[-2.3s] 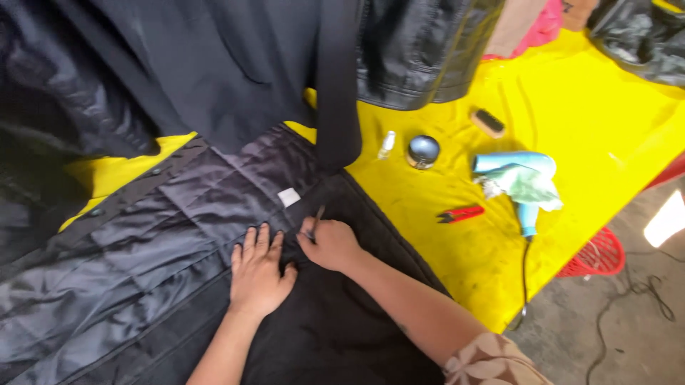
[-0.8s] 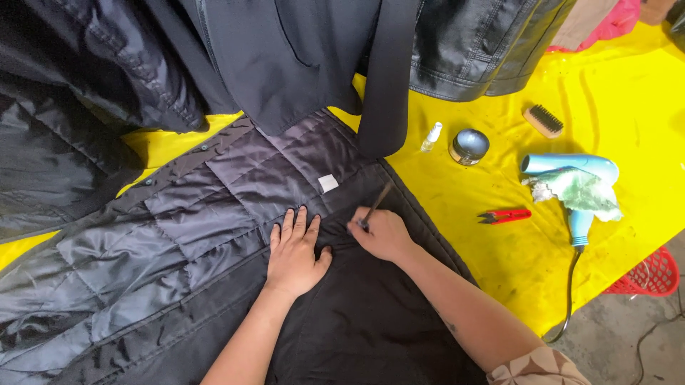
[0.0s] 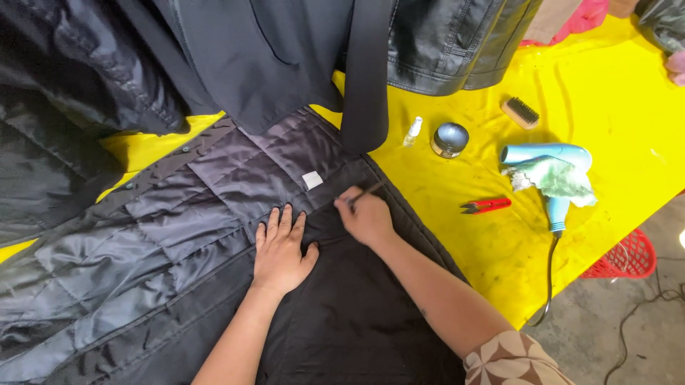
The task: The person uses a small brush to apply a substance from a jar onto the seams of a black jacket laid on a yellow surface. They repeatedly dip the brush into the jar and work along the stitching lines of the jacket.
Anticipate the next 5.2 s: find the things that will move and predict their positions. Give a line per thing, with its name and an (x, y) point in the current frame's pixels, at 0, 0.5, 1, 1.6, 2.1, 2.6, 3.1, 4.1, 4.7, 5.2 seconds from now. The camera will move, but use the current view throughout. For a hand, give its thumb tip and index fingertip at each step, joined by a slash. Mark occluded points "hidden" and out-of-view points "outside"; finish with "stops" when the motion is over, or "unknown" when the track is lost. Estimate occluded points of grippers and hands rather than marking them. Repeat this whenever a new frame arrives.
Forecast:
thin wooden brush with blue tip: (364, 192) (365, 195) (366, 200) (376, 199) (377, 199) (376, 201) (368, 191) (356, 188) (356, 239) (350, 236)
left hand: (315, 247)/(303, 216) (315, 247)/(303, 216) (315, 247)/(304, 217) (314, 247)/(311, 217) (314, 247)/(310, 217) (315, 247)/(310, 218) (315, 247)/(311, 218) (316, 247)/(315, 222) stops
right hand: (342, 199)/(342, 202) (344, 201)/(345, 204) (348, 199)/(349, 200) (343, 213)/(344, 214) (345, 210)/(345, 211) (357, 204)/(361, 204) (351, 199)/(355, 197) (334, 206)/(342, 203) (327, 217)/(328, 212) (324, 220)/(322, 215)

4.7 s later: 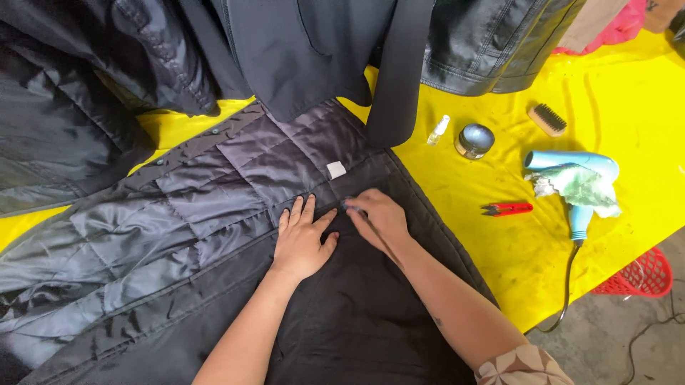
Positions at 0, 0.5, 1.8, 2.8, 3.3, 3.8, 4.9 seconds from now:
thin wooden brush with blue tip: (375, 231) (370, 227) (375, 162) (373, 184) (371, 186) (370, 189) (378, 186)
right hand: (348, 207)/(348, 203) (345, 209)/(343, 204) (348, 204)/(352, 188) (348, 208)/(353, 199) (350, 207)/(352, 197) (354, 205)/(358, 196) (351, 215)/(358, 204)

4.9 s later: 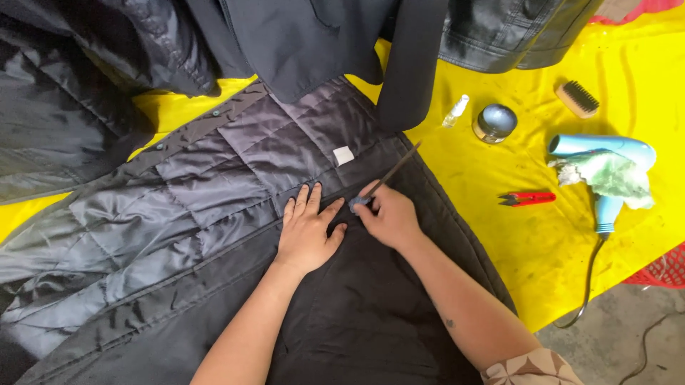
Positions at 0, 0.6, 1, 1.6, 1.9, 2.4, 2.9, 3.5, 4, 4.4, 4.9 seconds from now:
thin wooden brush with blue tip: (387, 174) (392, 163) (383, 174) (395, 166) (407, 169) (401, 180) (403, 187) (400, 171) (432, 158) (455, 154) (459, 158)
right hand: (358, 204)/(365, 193) (368, 197)/(373, 186) (359, 206)/(364, 195) (365, 199)/(370, 189) (369, 199)/(371, 186) (361, 203)/(363, 193) (361, 198)/(367, 194) (367, 194)/(368, 182) (391, 177)/(394, 169) (416, 163)/(416, 157) (423, 166)/(422, 158)

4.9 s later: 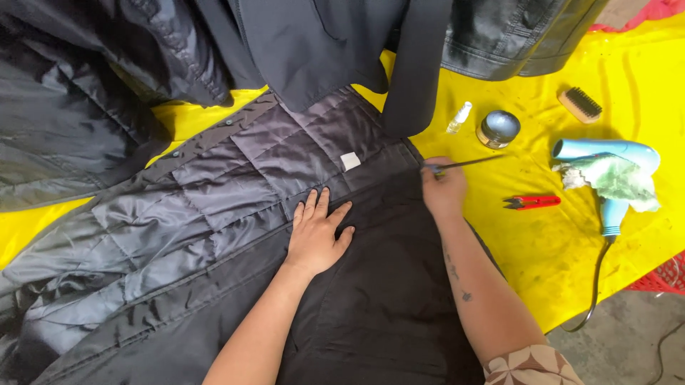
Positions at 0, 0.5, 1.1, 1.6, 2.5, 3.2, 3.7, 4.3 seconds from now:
thin wooden brush with blue tip: (463, 164) (471, 161) (471, 170) (457, 172) (445, 165) (312, 189) (322, 193) (275, 204)
left hand: (351, 230)/(349, 206) (351, 230)/(349, 206) (351, 230)/(349, 207) (350, 231)/(348, 207) (251, 266)/(237, 239) (257, 265)/(252, 245) (255, 268)/(247, 247) (253, 268)/(245, 243)
right hand: (428, 171)/(427, 164) (431, 171)/(429, 166) (425, 175)/(426, 168) (406, 180)/(410, 173) (411, 176)/(416, 171) (294, 233)/(293, 225) (302, 228)/(303, 221) (283, 234)/(280, 222)

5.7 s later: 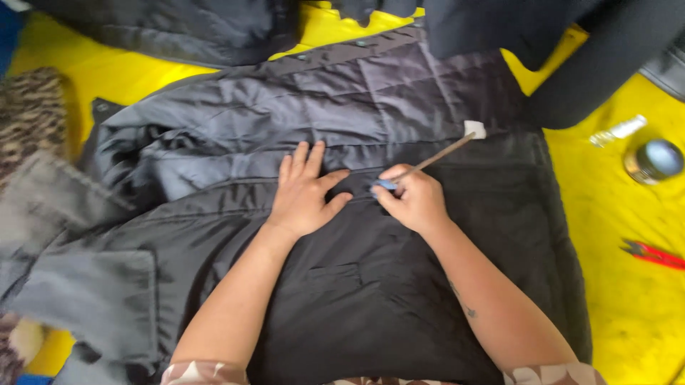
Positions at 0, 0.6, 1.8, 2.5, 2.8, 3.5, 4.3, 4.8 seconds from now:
thin wooden brush with blue tip: (428, 161) (481, 184) hidden (403, 221) (409, 222) (419, 218) (427, 217) (505, 209)
black jacket with quilted lining: (305, 209) (305, 209) (337, 221) (350, 205) stops
left hand: (349, 198)/(346, 174) (281, 175)/(268, 147) (46, 178)/(21, 174) (401, 218)/(390, 168) (398, 222)/(377, 171) (399, 217)/(383, 173) (395, 218)/(385, 177) (395, 220)/(384, 178)
right hand: (377, 188)/(388, 181) (473, 153)/(472, 136) outside (381, 213)/(382, 174) (384, 212)/(381, 175) (400, 198)/(395, 172) (406, 197)/(400, 174) (449, 171)/(439, 160)

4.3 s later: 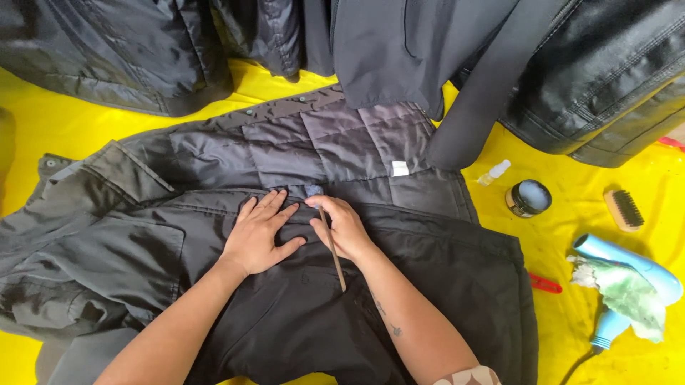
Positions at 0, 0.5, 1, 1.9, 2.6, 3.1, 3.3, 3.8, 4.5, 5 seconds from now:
thin wooden brush with blue tip: (331, 241) (393, 233) (588, 202) (578, 198) (532, 189) (351, 184) (348, 180) (339, 168) (303, 181) (286, 188)
left hand: (304, 242)/(298, 205) (304, 243)/(298, 206) (299, 240)/(295, 204) (301, 243)/(296, 209) (301, 243)/(296, 209) (302, 246)/(300, 223) (289, 238)/(282, 226) (284, 229)/(269, 195) stops
right hand: (312, 222)/(306, 201) (347, 199)/(338, 190) (552, 187)/(555, 185) (538, 190)/(537, 189) (480, 181)/(481, 180) (311, 206)/(314, 203) (307, 215)/(314, 204) (292, 200)/(299, 189) (276, 210)/(280, 201) (278, 217)/(278, 205)

